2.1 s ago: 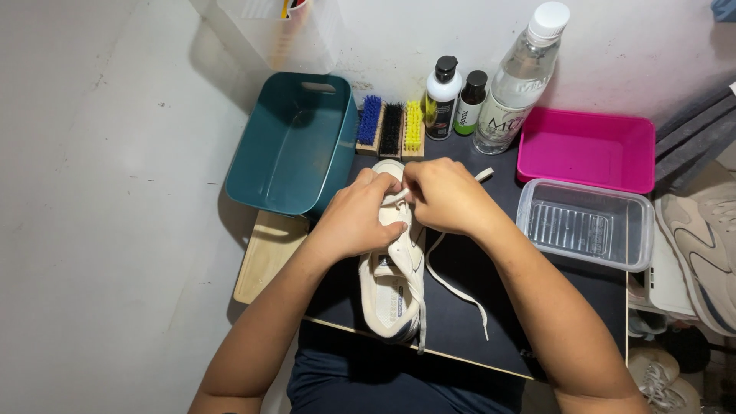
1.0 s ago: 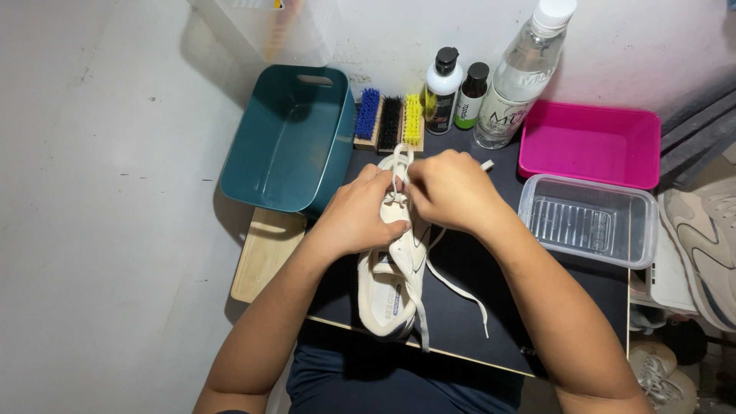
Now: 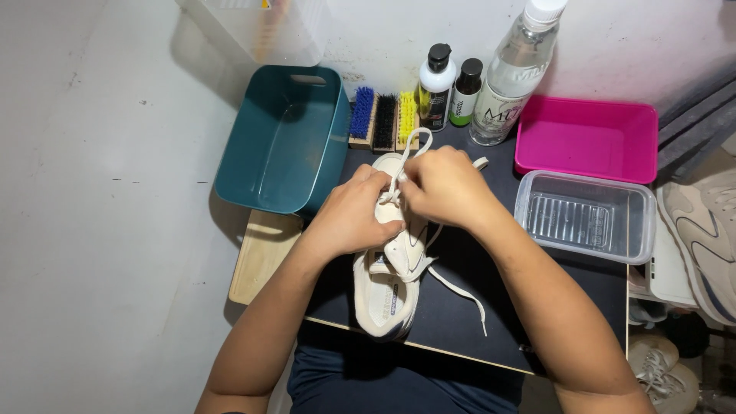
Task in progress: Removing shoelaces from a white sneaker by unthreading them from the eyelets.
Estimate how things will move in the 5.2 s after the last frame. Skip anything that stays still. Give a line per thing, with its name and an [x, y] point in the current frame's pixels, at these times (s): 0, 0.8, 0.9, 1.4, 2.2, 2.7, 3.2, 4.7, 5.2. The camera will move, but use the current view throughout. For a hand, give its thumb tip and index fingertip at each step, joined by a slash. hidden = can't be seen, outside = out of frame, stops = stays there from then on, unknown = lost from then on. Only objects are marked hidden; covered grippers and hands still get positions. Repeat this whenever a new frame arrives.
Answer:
white shoelace: [404, 178] [405, 189] [408, 184] [408, 232] [270, 280] [359, 268] [374, 274] [374, 281] [378, 281]
left hand: [397, 227]/[389, 189] [397, 229]/[390, 189] [397, 228]/[391, 190] [388, 196]/[387, 188] [225, 297]/[218, 289] [343, 278]/[337, 247] [365, 241]/[362, 184] [359, 244]/[396, 216] [361, 242]/[396, 219]
right hand: [410, 177]/[419, 186] [407, 192]/[411, 197] [416, 154]/[424, 162] [417, 291]/[424, 285] [390, 198]/[397, 195] [386, 200]/[396, 199] [392, 183]/[395, 182] [398, 189]/[406, 184] [400, 189]/[408, 190]

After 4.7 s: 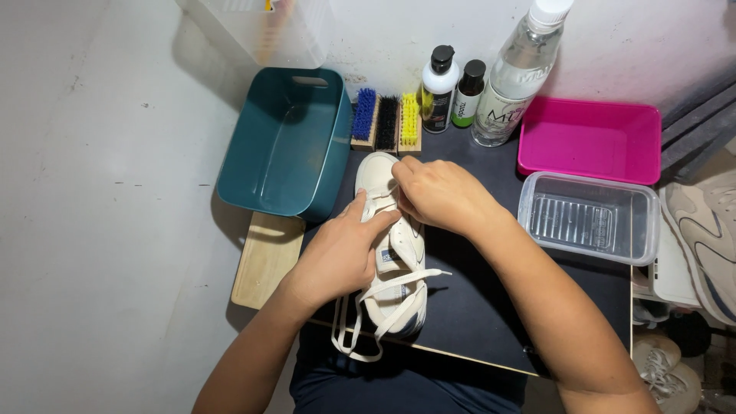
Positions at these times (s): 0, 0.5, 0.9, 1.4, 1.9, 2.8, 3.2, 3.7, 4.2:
white shoelace: [377, 282] [381, 282] [387, 281] [401, 204] [417, 180] [409, 175] [413, 197] [430, 174] [424, 195]
right hand: [401, 190]/[409, 185] [403, 190]/[411, 190] [404, 185]/[416, 183] [412, 176]/[426, 176] [442, 130]/[452, 137] [429, 148]/[438, 157] [421, 192]/[438, 191] [471, 121]/[474, 134] [435, 155]/[434, 132]

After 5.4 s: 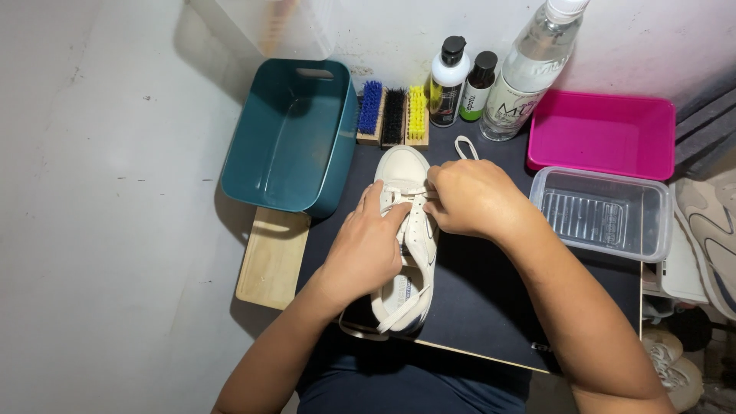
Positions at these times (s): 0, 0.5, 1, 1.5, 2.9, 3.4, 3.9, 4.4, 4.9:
white shoelace: [412, 195] [420, 192] [426, 191] [424, 189] [401, 195] [397, 202] [393, 202] [391, 191] [391, 185]
left hand: [383, 234]/[406, 209] [382, 240]/[407, 201] [385, 244]/[417, 199] [387, 244]/[415, 199] [389, 197]/[392, 189] [386, 187]/[386, 185] [385, 187]/[381, 184] [380, 169]/[376, 171] [369, 147]/[365, 155]
right hand: [436, 199]/[441, 195] [438, 185]/[442, 198] [444, 190]/[445, 203] [437, 189]/[442, 201] [418, 197]/[419, 190] stops

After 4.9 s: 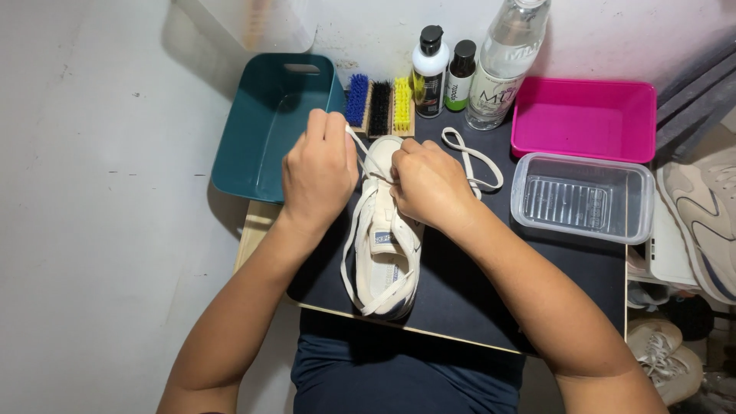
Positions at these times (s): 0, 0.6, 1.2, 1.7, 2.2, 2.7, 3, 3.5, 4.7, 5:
white shoelace: [368, 170] [366, 166] [373, 174] [362, 159] [345, 140] [360, 133] [360, 134] [380, 136] [392, 171] [399, 171]
left hand: [345, 133]/[342, 141] [354, 141]/[341, 146] [368, 174]/[355, 185] [336, 121]/[324, 132] [320, 97]/[313, 121] [372, 160]/[367, 162] [358, 148]/[359, 158] [386, 186]/[362, 163] [371, 188]/[370, 155] [370, 187]/[375, 148]
right hand: [397, 184]/[404, 177] [399, 191]/[404, 176] [399, 192]/[404, 178] [398, 190]/[403, 175] [396, 190]/[403, 175] [399, 184]/[407, 174] [399, 185]/[408, 176] [406, 175]/[413, 174] [415, 167]/[418, 155] [435, 154]/[442, 161]

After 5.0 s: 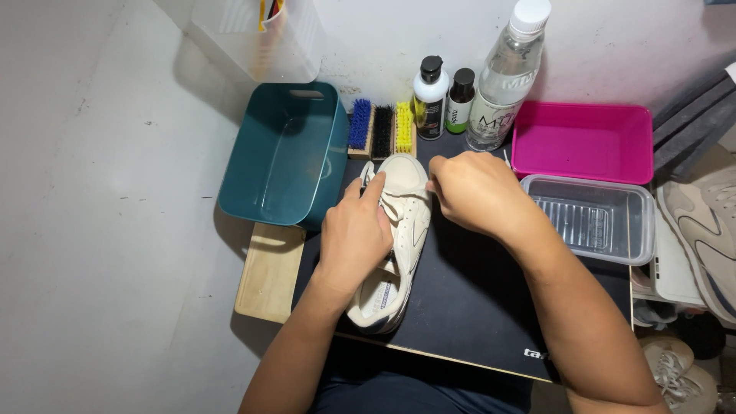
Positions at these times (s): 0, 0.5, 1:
white shoelace: [405, 194] [520, 117] [520, 122]
left hand: [376, 211]/[381, 172] [372, 215]/[386, 188] [368, 210]/[375, 184]
right hand: [440, 179]/[447, 184] [615, 50]/[591, 72] [616, 51]/[586, 67]

